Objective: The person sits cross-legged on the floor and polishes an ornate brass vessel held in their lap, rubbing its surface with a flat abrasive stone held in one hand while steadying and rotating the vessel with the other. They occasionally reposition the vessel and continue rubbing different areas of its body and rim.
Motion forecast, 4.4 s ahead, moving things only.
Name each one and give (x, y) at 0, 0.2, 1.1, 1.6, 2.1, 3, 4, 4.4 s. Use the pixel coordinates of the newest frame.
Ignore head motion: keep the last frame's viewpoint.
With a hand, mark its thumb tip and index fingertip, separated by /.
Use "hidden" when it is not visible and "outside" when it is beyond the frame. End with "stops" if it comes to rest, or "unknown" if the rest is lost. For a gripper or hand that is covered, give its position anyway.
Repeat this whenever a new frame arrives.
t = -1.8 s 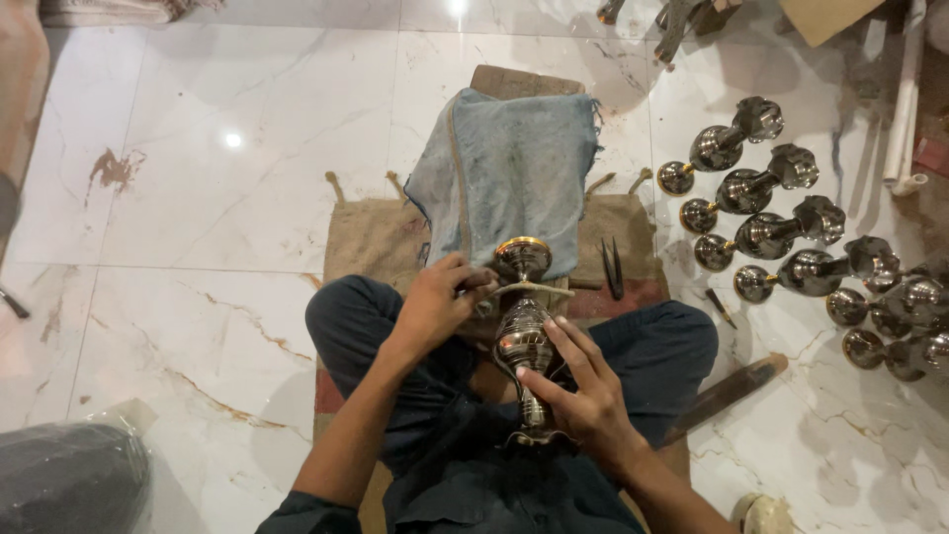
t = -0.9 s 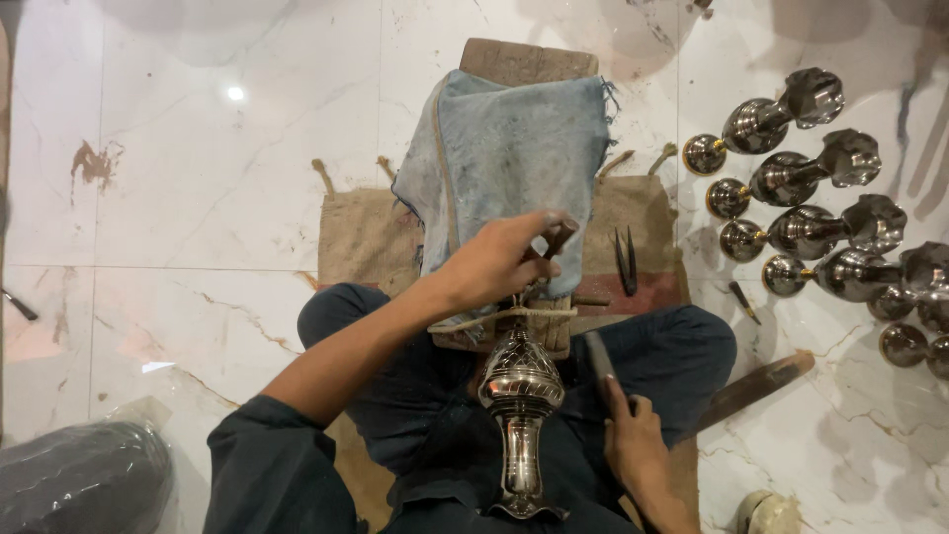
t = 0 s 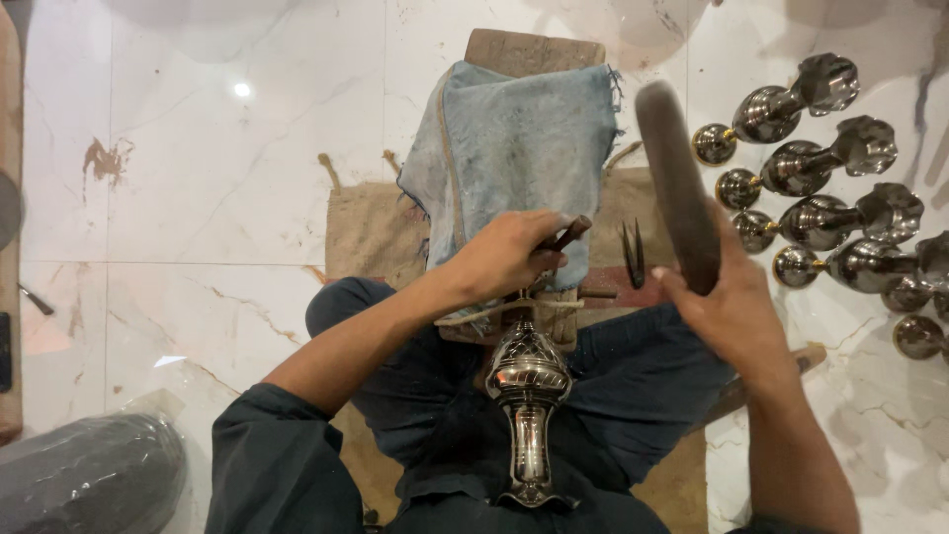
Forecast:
engraved metal vase: (528, 374) (528, 374) (528, 376) (525, 378) (526, 379) (524, 380) (519, 395) (517, 394)
long flat dark striking stick: (685, 208) (690, 213) (674, 248) (638, 217) (626, 225) (725, 288) (620, 361) (687, 276)
small metal chisel: (565, 237) (568, 239) (566, 247) (489, 254) (519, 248) (594, 262) (542, 247) (552, 262)
left hand: (563, 263)/(570, 235) (564, 264)/(575, 236) (557, 270)/(576, 241) (516, 259)/(499, 234) (532, 265)/(532, 240) (577, 282)/(611, 252) (553, 272)/(551, 239) (552, 284)/(572, 241)
right hand: (666, 277)/(683, 206) (662, 275)/(690, 199) (681, 295)/(715, 226) (646, 253)/(647, 183) (657, 275)/(622, 212) (652, 326)/(700, 279) (595, 379)/(614, 335) (661, 327)/(715, 271)

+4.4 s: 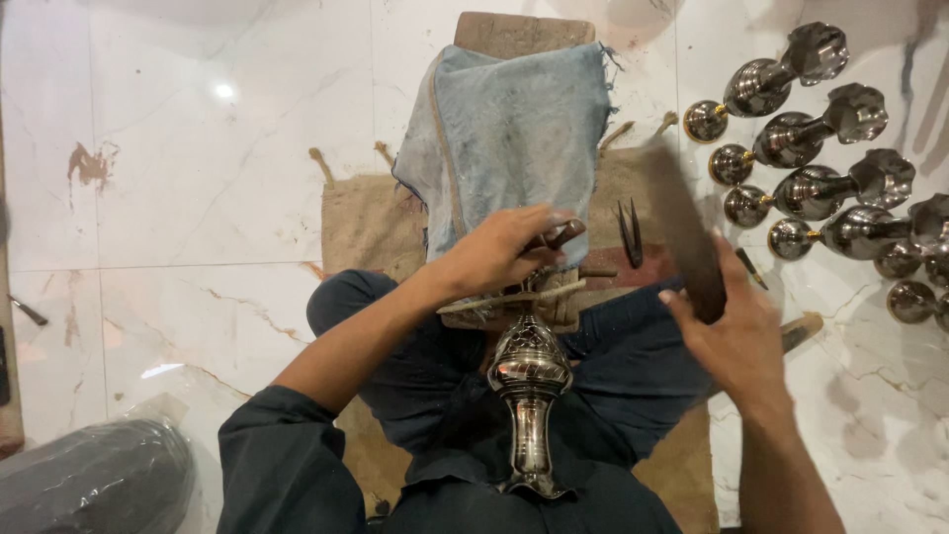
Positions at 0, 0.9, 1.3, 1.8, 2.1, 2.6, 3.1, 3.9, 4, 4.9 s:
long flat dark striking stick: (690, 245) (653, 206) (662, 226) (673, 253) (629, 190) (590, 199) (608, 328) (685, 268) (675, 255) (675, 241)
small metal chisel: (558, 237) (547, 225) (550, 241) (521, 246) (476, 245) (488, 246) (500, 235) (527, 237) (524, 237) (522, 251)
left hand: (558, 258)/(577, 215) (556, 252)/(556, 224) (549, 265)/(567, 231) (535, 251)/(528, 230) (504, 247)/(488, 227) (513, 253)/(504, 240) (506, 250)/(515, 225) (542, 260)/(536, 216) (541, 261)/(536, 221) (533, 270)/(534, 234)
right hand: (666, 296)/(718, 237) (662, 262)/(654, 193) (668, 267)/(694, 187) (662, 260)/(621, 190) (629, 215)/(615, 143) (590, 220)/(527, 154) (586, 375)/(583, 323) (649, 326)/(697, 262) (662, 295)/(698, 221) (673, 262)/(618, 197)

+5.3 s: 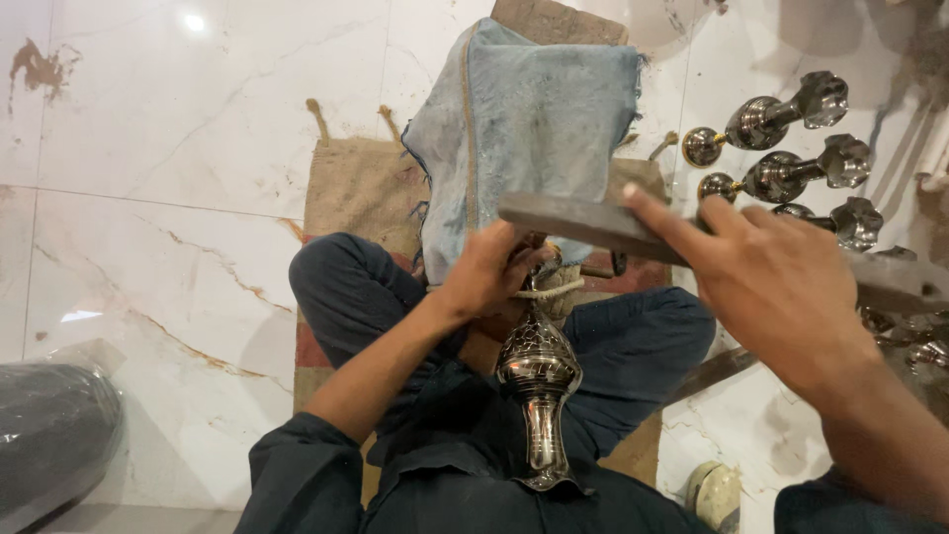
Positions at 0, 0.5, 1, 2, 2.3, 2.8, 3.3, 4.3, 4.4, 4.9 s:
long flat dark striking stick: (704, 245) (614, 147) (684, 239) (605, 343) (604, 353) (686, 280) (709, 246) (716, 273) (675, 273) (594, 375)
small metal chisel: (531, 242) (477, 242) (499, 242) (590, 257) (594, 250) (563, 228) (564, 223) (535, 246) (494, 232) (505, 271)
left hand: (547, 254)/(541, 226) (507, 245)/(489, 226) (523, 249)/(513, 233) (565, 263)/(562, 256) (565, 257)/(578, 246) (570, 258)/(576, 213) (570, 251)/(570, 215) (551, 254)/(543, 232) (522, 232)/(513, 213) (495, 307)/(513, 287)
right hand: (701, 259)/(642, 200) (600, 196)/(624, 88) (644, 260)/(603, 189) (572, 408)/(566, 346) (565, 412)/(568, 354) (649, 324)/(700, 264) (670, 255)/(678, 184) (682, 275)/(659, 205) (679, 296)/(675, 224) (554, 411)/(591, 374)

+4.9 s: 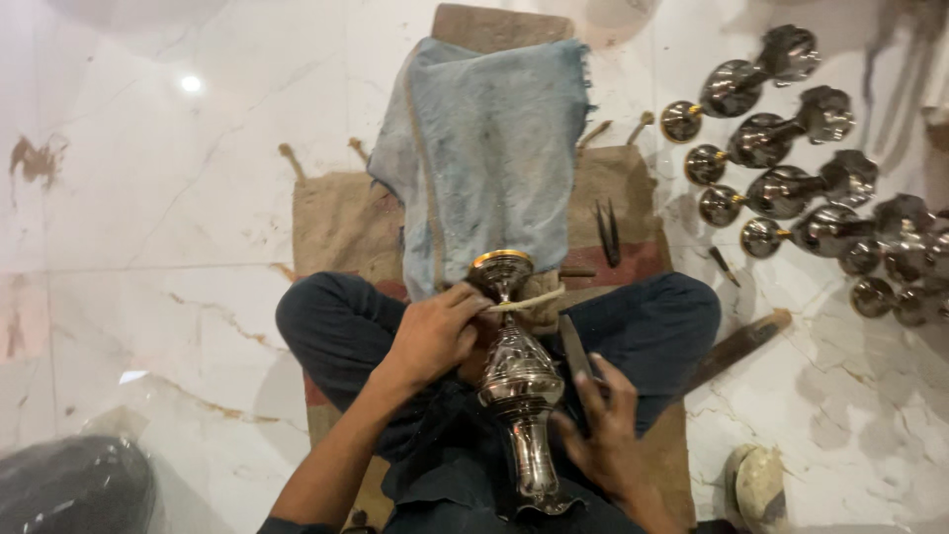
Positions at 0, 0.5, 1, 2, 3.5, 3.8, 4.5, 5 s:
engraved metal vase: (520, 380) (607, 358) (720, 154) (719, 147) stops
engraved metal vase: hidden outside outside outside (513, 385) (511, 371) (511, 351) (514, 353)
long flat dark striking stick: (584, 378) (593, 389) (602, 400) (602, 400) (602, 400) (602, 400) (590, 365) (668, 341)
small metal chisel: (477, 286) (455, 284) (478, 276) (481, 275) (455, 302) (464, 293) (467, 197) (539, 216)
stiff beige cord: (522, 303) (530, 284) (545, 276) (567, 278) (512, 372) (514, 343) (521, 275) (521, 275)
left hand: (473, 324)/(487, 301) (469, 285)/(468, 269) (484, 276)/(481, 265) (492, 277)/(488, 268) (470, 313)/(469, 300) (479, 305)/(484, 288) (466, 219)/(464, 185) (540, 244)/(557, 199)
right hand: (555, 419)/(584, 377) (626, 392)/(647, 345) (719, 132)/(750, 127) outside (535, 479)/(537, 471) (533, 481)/(545, 476) (556, 409)/(585, 359) (649, 357)/(677, 314)

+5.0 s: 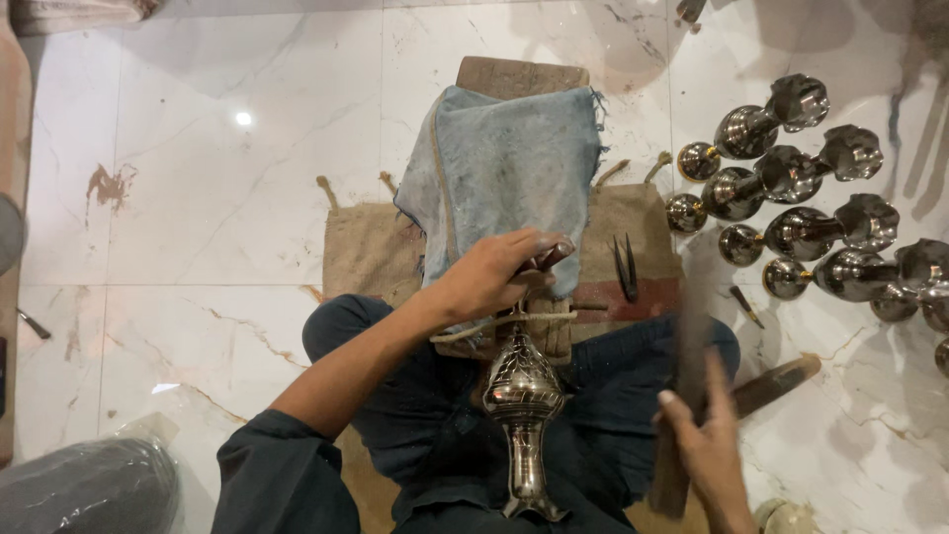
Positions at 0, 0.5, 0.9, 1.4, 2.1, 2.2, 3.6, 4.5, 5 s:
engraved metal vase: (523, 389) (521, 386) (520, 388) (520, 391) (520, 389) (520, 389) (518, 390) (509, 398) (500, 398)
long flat dark striking stick: (685, 386) (669, 243) (647, 251) (674, 260) (628, 238) (613, 218) (704, 292) (595, 371) (571, 402)
small metal chisel: (550, 257) (548, 257) (548, 248) (554, 262) (480, 263) (477, 261) (574, 273) hidden hidden
left hand: (551, 283)/(568, 241) (548, 280)/(565, 246) (548, 274)/(555, 250) (545, 283)/(569, 252) (507, 270)/(492, 248) (505, 270)/(492, 249) (555, 297)/(578, 263) (402, 293)/(398, 262) (358, 295)/(353, 258)
right hand: (664, 401)/(695, 358) (650, 295)/(665, 222) (641, 279)/(663, 199) (651, 301)/(684, 233) (640, 270)/(632, 195) (626, 257)/(638, 174) (652, 319)/(696, 273) (559, 442)/(565, 374) (563, 482)/(540, 396)

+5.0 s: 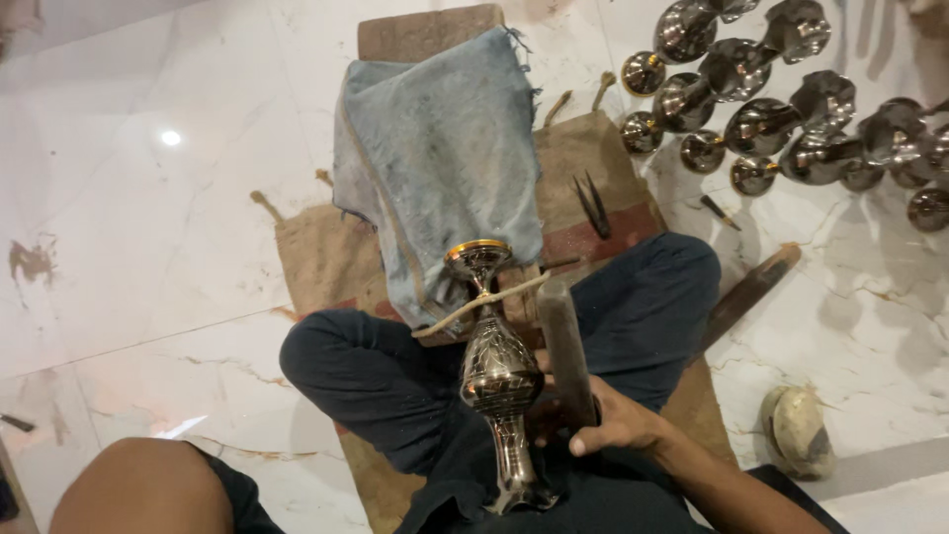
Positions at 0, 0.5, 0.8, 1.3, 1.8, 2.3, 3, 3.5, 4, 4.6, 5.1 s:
engraved metal vase: (500, 371) (500, 374) (504, 366) (524, 378) (517, 391) (515, 394) (518, 394) (519, 395) (523, 388) (524, 389) (532, 377)
long flat dark striking stick: (568, 363) (574, 366) (582, 359) (601, 365) (650, 279) (634, 167) (605, 215) (604, 228) (512, 258) (549, 253) (609, 323)
small metal chisel: hidden hidden (439, 248) (524, 247) (449, 249) (467, 261) (470, 250) (482, 259) (431, 295) (414, 305) (524, 237)
left hand: (294, 363)/(272, 329) (289, 455)/(258, 438) (449, 251)/(449, 237) (504, 262)/(502, 255) (478, 264)/(458, 239) (489, 276)/(476, 248) (492, 271)/(481, 242) (490, 280)/(488, 252) (460, 280)/(437, 268) (432, 277)/(419, 264) (498, 248)/(512, 236)
right hand: (576, 446)/(536, 363) (575, 448)/(527, 371) (581, 438)/(542, 359) (623, 430)/(565, 364) (622, 320)/(646, 274) (612, 254)/(651, 140) (658, 251)/(591, 188) (657, 269)/(591, 202) (539, 297)/(460, 245) (579, 271)/(504, 225) (599, 392)/(582, 330)

